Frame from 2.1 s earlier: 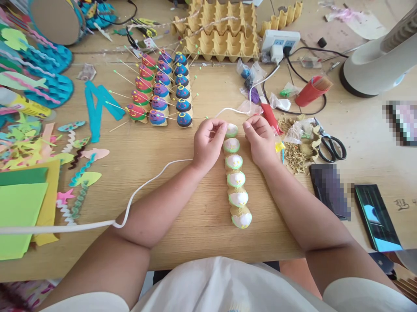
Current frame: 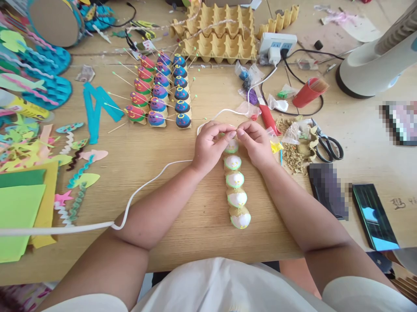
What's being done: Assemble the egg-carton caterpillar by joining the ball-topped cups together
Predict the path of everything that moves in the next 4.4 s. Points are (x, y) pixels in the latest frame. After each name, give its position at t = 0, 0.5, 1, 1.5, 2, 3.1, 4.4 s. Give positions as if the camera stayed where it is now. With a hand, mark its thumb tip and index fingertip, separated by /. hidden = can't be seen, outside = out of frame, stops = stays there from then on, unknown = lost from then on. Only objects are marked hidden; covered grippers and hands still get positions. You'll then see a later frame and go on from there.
small plastic bag of yellow clay: (276, 146) (276, 146) (276, 146) (276, 146) (276, 146) hidden (247, 136)
left hand: (238, 131)/(236, 132) (238, 133)/(236, 131) (239, 134)/(236, 131) (233, 128)/(231, 128) (230, 126)/(226, 128) (226, 122)/(223, 126) (237, 131)/(237, 133)
right hand: (236, 129)/(238, 134) (238, 128)/(238, 135) (237, 128)/(238, 135) (248, 121)/(237, 135) (254, 115)/(243, 132) (269, 110)/(255, 115) (242, 137)/(240, 131)

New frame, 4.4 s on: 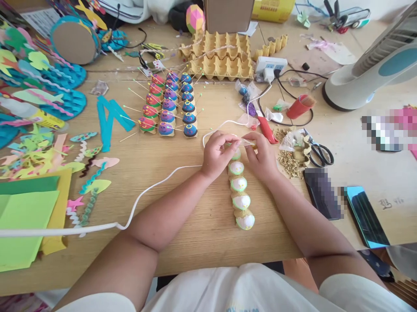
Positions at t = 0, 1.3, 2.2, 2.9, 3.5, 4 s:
left hand: (241, 141)/(240, 142) (242, 146)/(240, 146) (248, 151)/(245, 145) (246, 150)/(243, 150) (242, 147)/(240, 147) (233, 138)/(233, 137)
right hand: (244, 146)/(242, 140) (252, 142)/(257, 133) (252, 145)/(255, 142) (253, 145)/(254, 145) (252, 145)/(255, 143) (256, 140)/(258, 139)

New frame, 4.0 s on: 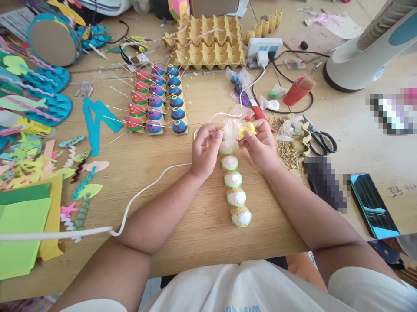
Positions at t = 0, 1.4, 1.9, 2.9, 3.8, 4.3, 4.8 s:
small plastic bag of yellow clay: (240, 131) (246, 138) (242, 141) (242, 144) (276, 116) (275, 109) (275, 109)
small pinch of yellow clay: (223, 128) (223, 122) (220, 121) (223, 122) (226, 125) (234, 134) (239, 140)
left hand: (221, 131)/(223, 129) (234, 142)/(223, 121) (235, 143)/(220, 120) (236, 144)/(222, 122) (219, 132)/(224, 126) (209, 135)/(234, 135) (213, 138)/(238, 142)
right hand: (246, 130)/(251, 130) (238, 137)/(239, 138) (236, 137)/(238, 139) (242, 134)/(243, 137) (294, 110)/(292, 102) (234, 143)/(237, 125) (234, 149)/(238, 122)

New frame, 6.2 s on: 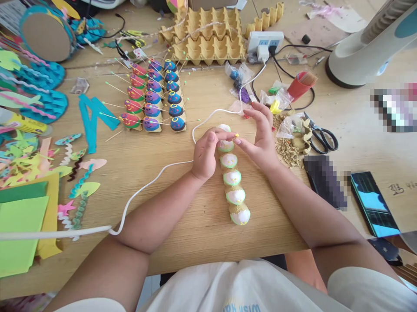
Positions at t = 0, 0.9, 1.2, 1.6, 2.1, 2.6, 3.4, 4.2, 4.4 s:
left hand: (208, 130)/(235, 138) (207, 128)/(233, 143) (198, 127)/(233, 141) (209, 130)/(232, 142) (202, 125)/(226, 139) (207, 122)/(208, 132) (220, 127)/(221, 131) (236, 139)/(236, 136) (234, 137)/(236, 129)
right hand: (232, 144)/(242, 111) (232, 144)/(235, 136) (231, 147)/(232, 137) (231, 142)/(231, 140) (239, 129)/(239, 144) (251, 120)/(246, 135) (244, 123)/(244, 144) (238, 134)/(235, 143) (238, 131)/(239, 135)

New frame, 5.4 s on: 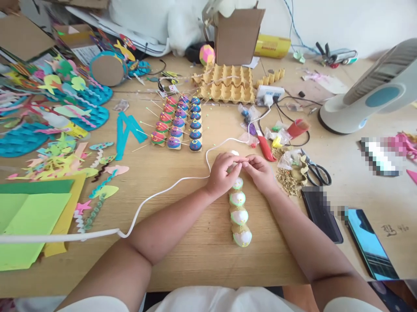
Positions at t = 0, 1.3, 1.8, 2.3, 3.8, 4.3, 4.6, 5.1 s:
left hand: (242, 163)/(246, 161) (242, 161)/(245, 156) (239, 159)/(242, 155) (238, 159)/(241, 155) (240, 161)/(239, 163) (242, 162)/(240, 163) (242, 163)/(238, 164) (243, 164)/(242, 162)

